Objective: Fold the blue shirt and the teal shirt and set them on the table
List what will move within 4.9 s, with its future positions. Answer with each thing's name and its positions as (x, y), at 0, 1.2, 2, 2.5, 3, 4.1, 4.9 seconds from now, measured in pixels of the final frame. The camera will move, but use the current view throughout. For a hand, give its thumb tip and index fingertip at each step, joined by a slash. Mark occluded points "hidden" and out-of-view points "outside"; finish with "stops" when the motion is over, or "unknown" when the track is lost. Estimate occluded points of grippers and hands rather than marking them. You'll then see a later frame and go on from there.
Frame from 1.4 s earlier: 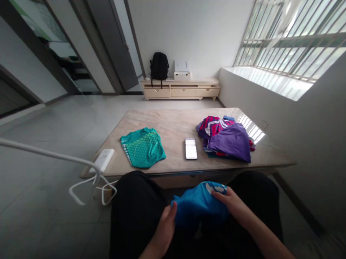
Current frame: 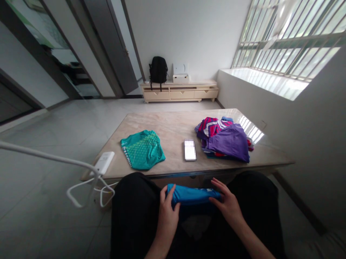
blue shirt: (195, 198) (197, 208) (231, 156) (227, 141) (232, 141) stops
teal patterned shirt: (143, 150) (143, 150) (143, 150) (143, 150) (143, 150) (147, 148) (159, 158)
left hand: (175, 202)/(175, 185) (180, 203)/(186, 203) (217, 132)/(219, 131) (218, 123)/(216, 116) (141, 149)/(133, 145) (157, 147)/(150, 142) (170, 163)/(164, 154)
right hand: (210, 197)/(211, 182) (219, 200)/(212, 201) (263, 133)/(256, 132) (244, 119)/(240, 118) (209, 137)/(211, 129) (208, 139)/(210, 132) (210, 140)/(209, 132)

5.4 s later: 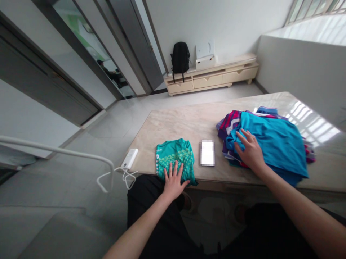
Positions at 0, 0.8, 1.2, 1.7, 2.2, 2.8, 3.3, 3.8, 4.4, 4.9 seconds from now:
teal patterned shirt: (176, 161) (176, 161) (176, 161) (177, 161) (178, 162) (182, 168) (202, 200) (203, 199) (206, 202) (217, 206)
left hand: (188, 180)/(182, 163) (179, 180)/(183, 157) (176, 176)/(184, 160) (177, 174)/(184, 162) (176, 175)/(183, 163) (175, 183)/(185, 172) (203, 218)/(209, 203) (204, 206)/(209, 184) (200, 195)/(204, 191) (212, 202)/(214, 200)
right hand: (235, 143)/(235, 132) (234, 144)/(234, 134) (234, 143)/(234, 133) (225, 154)/(223, 145) (199, 208)/(196, 206) (199, 189)/(192, 191) (203, 182)/(188, 197) (204, 187)/(191, 193) (205, 188)/(199, 195) (203, 183)/(197, 186)

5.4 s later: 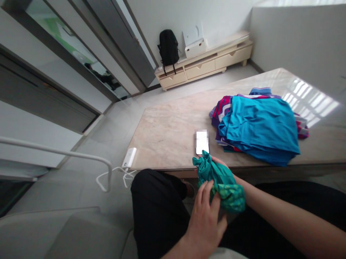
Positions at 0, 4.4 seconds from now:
teal patterned shirt: (221, 183) outside
left hand: (218, 214)/(221, 190) (97, 60)/(112, 52)

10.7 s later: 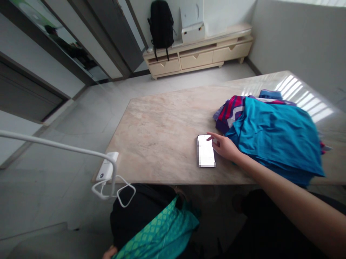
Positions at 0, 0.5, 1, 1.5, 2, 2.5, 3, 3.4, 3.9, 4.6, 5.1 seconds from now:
teal patterned shirt: hidden hidden (158, 237) (167, 256) outside outside outside outside (195, 215) (234, 258) outside
right hand: (214, 144)/(206, 133) (214, 144)/(207, 133) (214, 145)/(207, 134) (205, 189)/(194, 178) outside/(224, 253) outside/(283, 241) outside (267, 204)/(252, 190) (226, 171)/(216, 159) outside outside

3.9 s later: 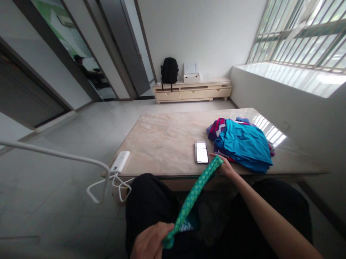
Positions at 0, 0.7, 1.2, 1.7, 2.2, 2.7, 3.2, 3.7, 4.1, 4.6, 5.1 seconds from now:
teal patterned shirt: (194, 198) (219, 196) (224, 201) (217, 210) (214, 221) (215, 226) (214, 224) (213, 207) (212, 205) (217, 208) (217, 214)
right hand: (216, 162)/(209, 155) (286, 194)/(279, 187) (300, 192)/(292, 198) unknown

